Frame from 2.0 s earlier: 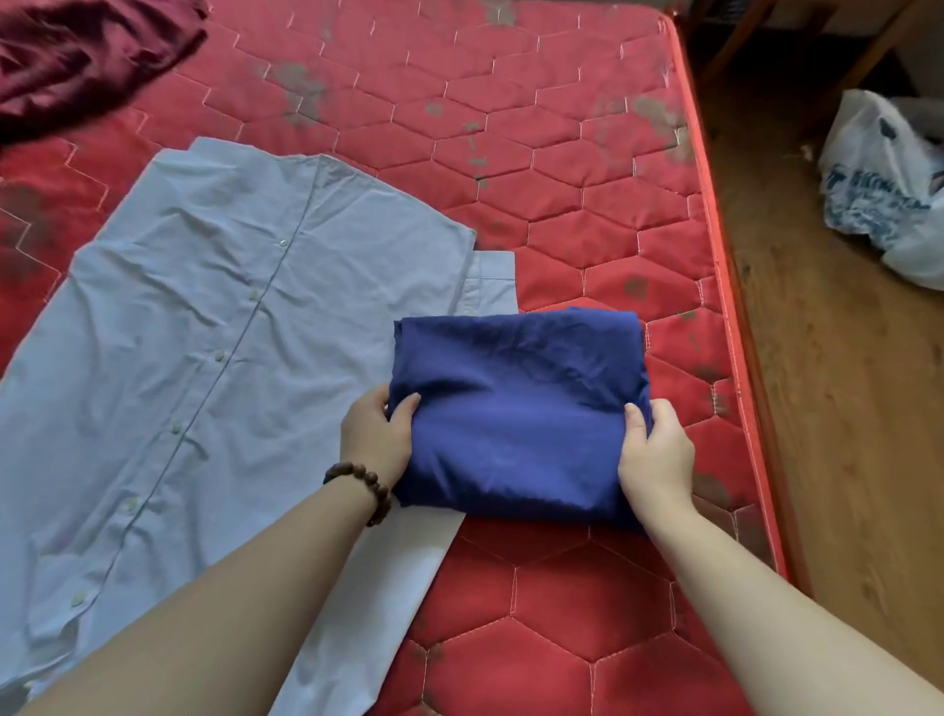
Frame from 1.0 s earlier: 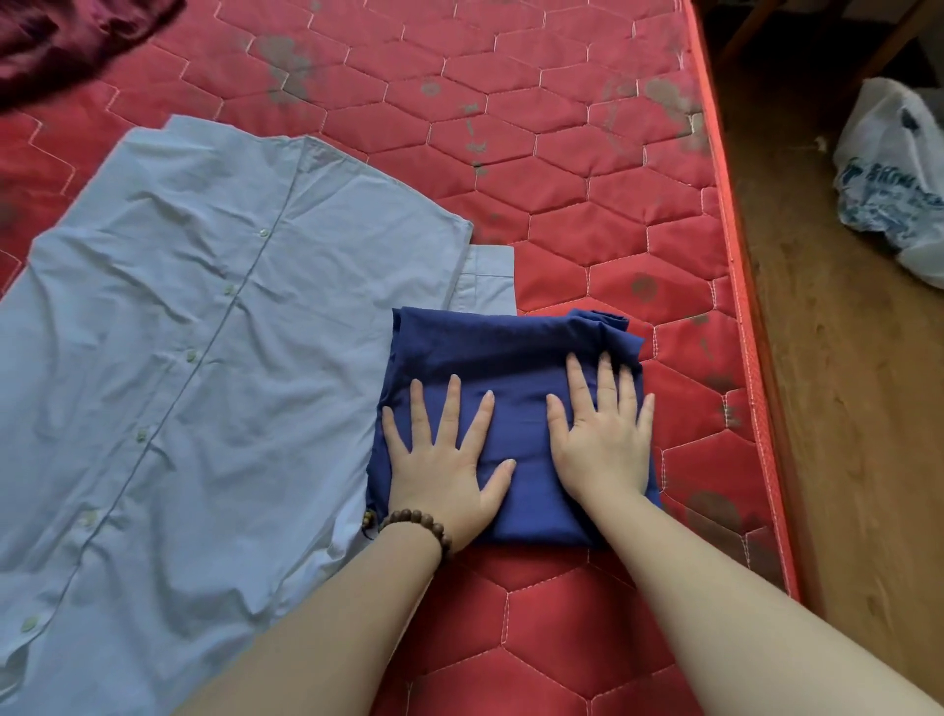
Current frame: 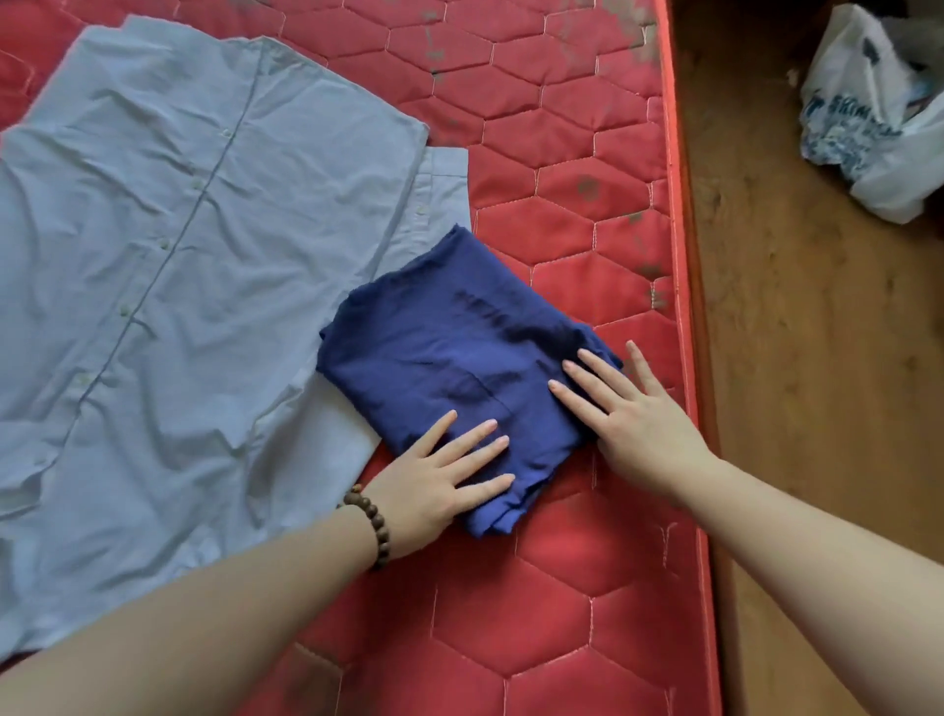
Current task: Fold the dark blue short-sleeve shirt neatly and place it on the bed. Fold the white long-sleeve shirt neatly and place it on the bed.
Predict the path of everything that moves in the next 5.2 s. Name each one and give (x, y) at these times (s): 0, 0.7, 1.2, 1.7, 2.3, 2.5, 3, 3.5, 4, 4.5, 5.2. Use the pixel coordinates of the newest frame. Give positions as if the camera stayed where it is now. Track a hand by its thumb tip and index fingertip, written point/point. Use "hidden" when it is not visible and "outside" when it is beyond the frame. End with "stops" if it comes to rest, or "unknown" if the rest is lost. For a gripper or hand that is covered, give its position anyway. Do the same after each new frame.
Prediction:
dark blue short-sleeve shirt: (465, 372) (439, 410) (448, 437) (475, 652) (480, 595) (480, 590) (464, 598) (213, 693) outside outside outside
left hand: (444, 490)/(492, 474) (418, 555)/(424, 501) (379, 557)/(399, 524) (326, 531)/(351, 499) (376, 490)/(378, 466) (371, 477)/(365, 469) (342, 518)/(343, 511) outside outside outside outside
right hand: (604, 426)/(561, 380) (547, 498)/(521, 458) (571, 515)/(542, 485) (598, 468)/(581, 464) (548, 471)/(570, 463) (541, 440)/(565, 433) (512, 473)/(515, 461) (177, 566)/(174, 548) outside outside outside

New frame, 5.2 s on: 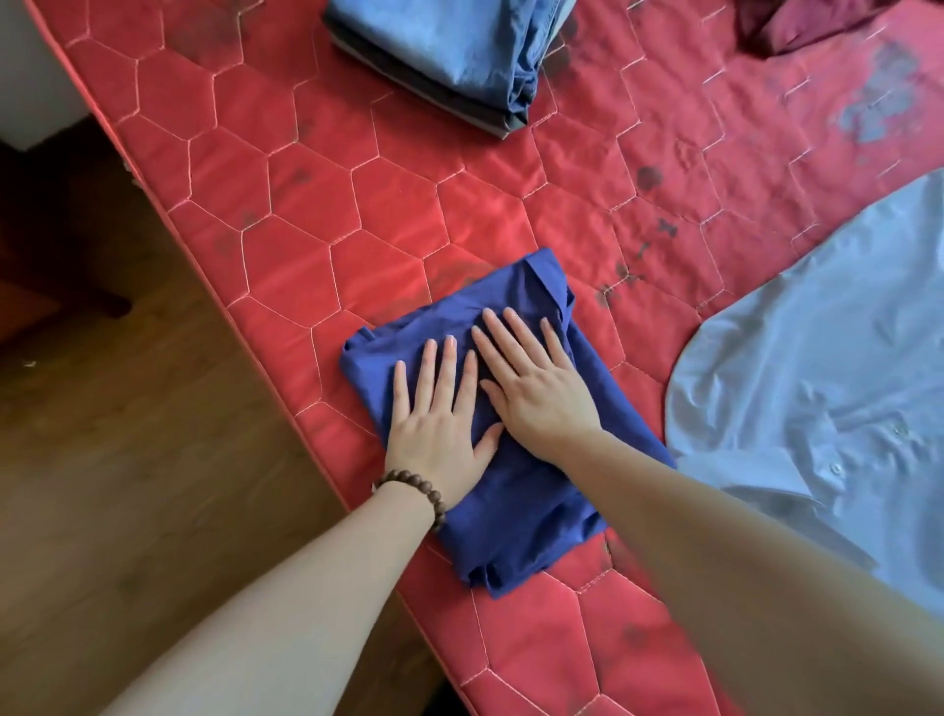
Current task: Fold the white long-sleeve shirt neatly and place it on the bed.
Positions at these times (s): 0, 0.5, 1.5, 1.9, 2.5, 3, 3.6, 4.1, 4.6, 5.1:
dark blue short-sleeve shirt: (494, 413) (479, 397) (479, 397) (479, 397) (479, 397) hidden hidden hidden hidden hidden
white long-sleeve shirt: (841, 391) (841, 391) outside outside hidden hidden hidden hidden hidden hidden
left hand: (492, 422)/(461, 358) (572, 520)/(540, 442) (860, 684)/(804, 619) outside unknown
right hand: (490, 380)/(486, 330) (589, 456)/(580, 404) outside outside unknown

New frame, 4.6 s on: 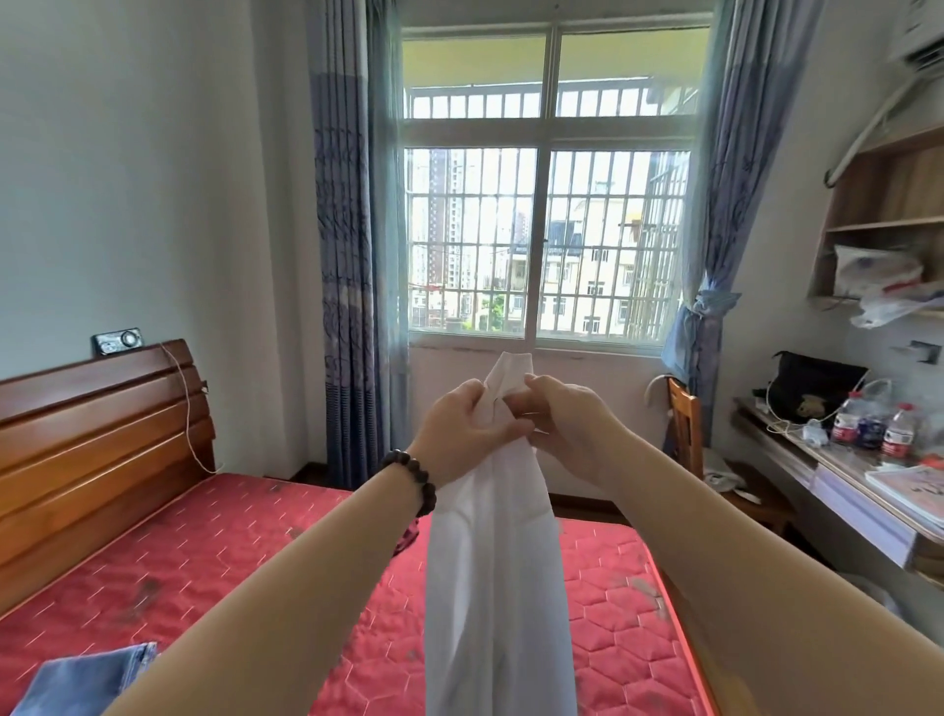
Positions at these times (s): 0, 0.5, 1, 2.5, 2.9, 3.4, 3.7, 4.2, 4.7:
white long-sleeve shirt: (497, 576) (492, 579) (455, 585) (476, 569) (477, 586) (470, 598) (457, 613) (460, 685) outside
left hand: (523, 416)/(487, 422) (522, 443)/(499, 436) (500, 424)/(462, 419) (436, 418)/(408, 453) (442, 467)/(435, 463) (442, 459)/(439, 461) (432, 492)/(426, 491) (439, 562)/(421, 548) outside
right hand: (524, 381)/(499, 404) (529, 420)/(520, 385) (489, 392)/(495, 382) (559, 335)/(565, 331) (573, 375)/(546, 357) (573, 405)/(561, 406) (546, 419)/(547, 424) (563, 469)/(564, 471) (640, 579)/(640, 585)

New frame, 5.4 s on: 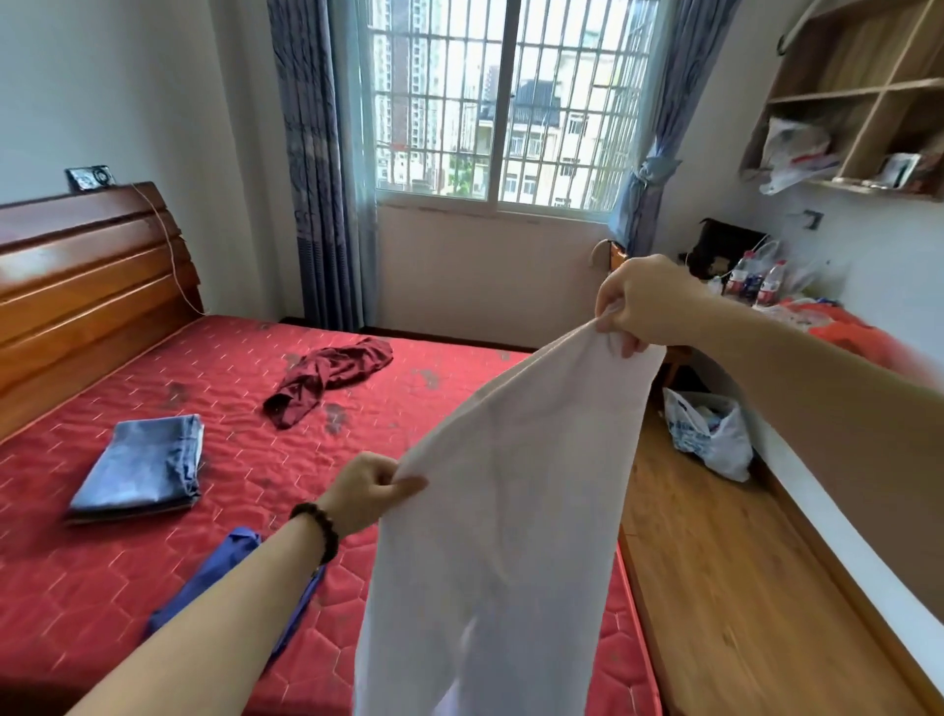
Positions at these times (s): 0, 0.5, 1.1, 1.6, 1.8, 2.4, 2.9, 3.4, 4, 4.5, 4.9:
white long-sleeve shirt: (501, 546) (465, 588) (453, 583) (466, 591) (461, 595) (465, 571) (464, 583) (463, 566) (454, 575) stops
left hand: (431, 484)/(387, 504) (401, 491)/(393, 499) (413, 456)/(405, 460) (418, 474)/(410, 481) (435, 467)/(429, 474) (431, 449)/(429, 454) (448, 455)/(445, 457) (461, 455)/(462, 451) (459, 502)/(463, 489) (433, 559)/(430, 540) (406, 580)/(391, 561)
right hand: (600, 325)/(602, 327) (542, 429)/(545, 429) (505, 433)/(507, 433) (496, 456)/(505, 452) (494, 462)/(503, 471) (497, 441)/(500, 443) (490, 456)/(491, 459) (479, 453)/(483, 445) (464, 503)/(469, 495) (466, 562)/(475, 547) (467, 590)/(478, 570)

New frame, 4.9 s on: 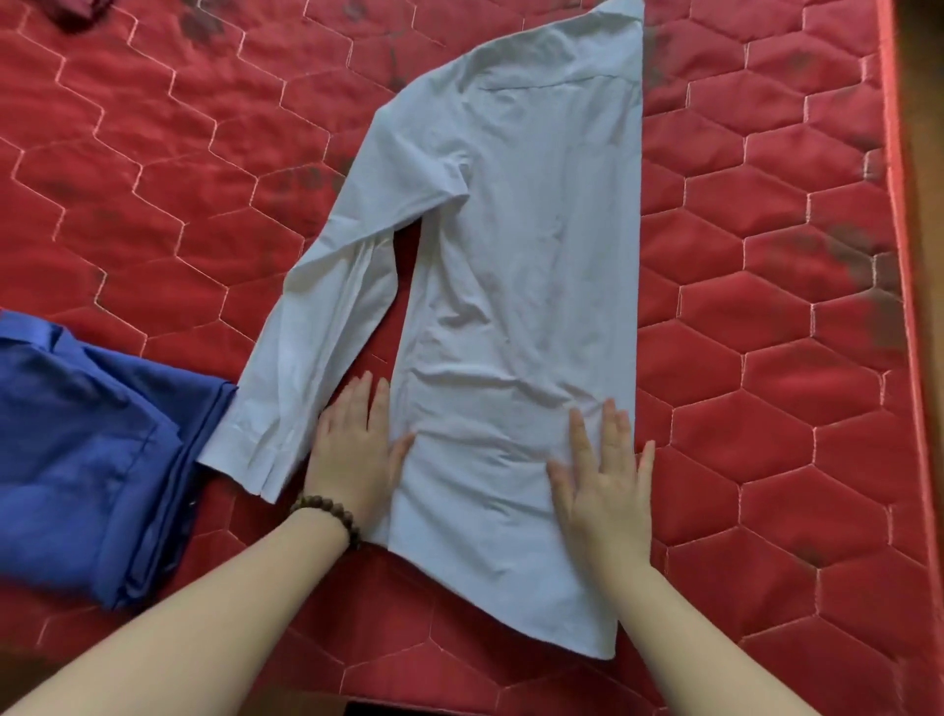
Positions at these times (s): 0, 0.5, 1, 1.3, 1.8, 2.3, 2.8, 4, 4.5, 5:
white long-sleeve shirt: (501, 325) (495, 315) (508, 326) (514, 333) (509, 327) (502, 324) (505, 337) (504, 324) (504, 324) (519, 305)
left hand: (414, 434)/(379, 385) (421, 442)/(400, 460) (416, 422)/(410, 441) (434, 317)/(420, 346) (433, 387)/(417, 407) (393, 444)/(364, 413) (472, 392)/(467, 378) (471, 348)/(465, 295) (396, 470)/(381, 420) (296, 387)/(304, 363)
right hand: (552, 459)/(576, 411) (608, 489)/(622, 508) (613, 473)/(630, 486) (606, 366)/(619, 359) (606, 420)/(632, 444) (609, 485)/(637, 468) (516, 417)/(523, 408) (504, 351)/(524, 304) (476, 508)/(481, 449) (352, 356)/(302, 303)

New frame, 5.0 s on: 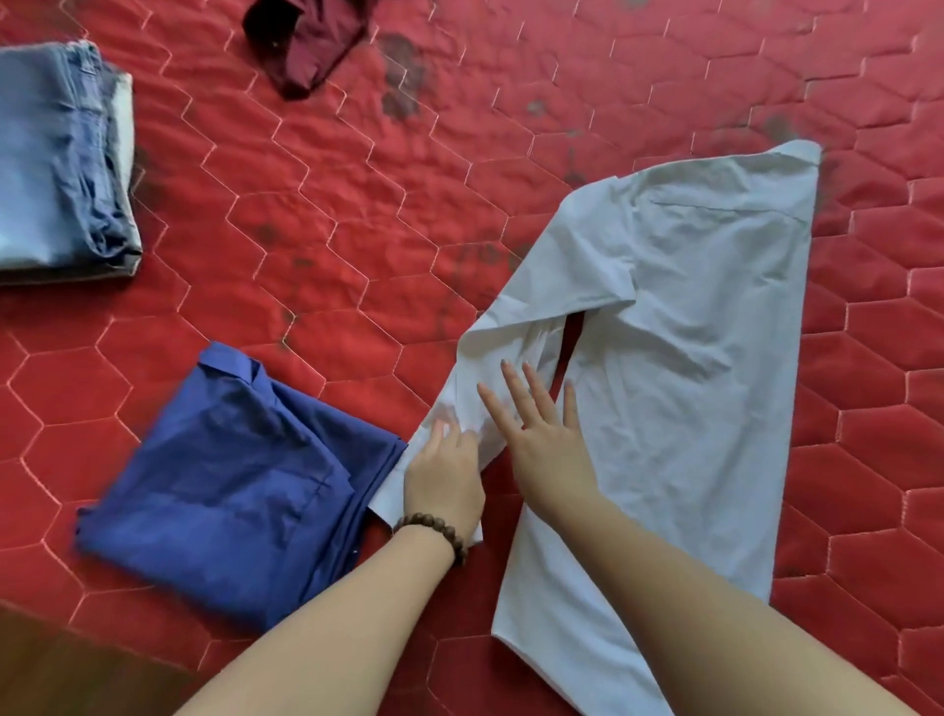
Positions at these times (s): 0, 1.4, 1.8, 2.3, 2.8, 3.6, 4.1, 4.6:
white long-sleeve shirt: (664, 399) (661, 263) (668, 344) (673, 364) (652, 289) (611, 243) (585, 236) (661, 278)
left hand: (463, 455)/(468, 431) (363, 175)/(374, 177) (545, 104)/(545, 120) (510, 267)/(491, 252) (441, 268)/(410, 263) (316, 248)/(294, 251) (272, 232)/(263, 233) (391, 285)/(392, 245)
right hand: (528, 438)/(487, 379) (382, 201)/(405, 207) (670, 87)/(664, 86) (589, 236)/(590, 202) (477, 212)/(501, 213) (414, 271)/(416, 239) (387, 270)/(398, 234) (526, 242)/(548, 212)

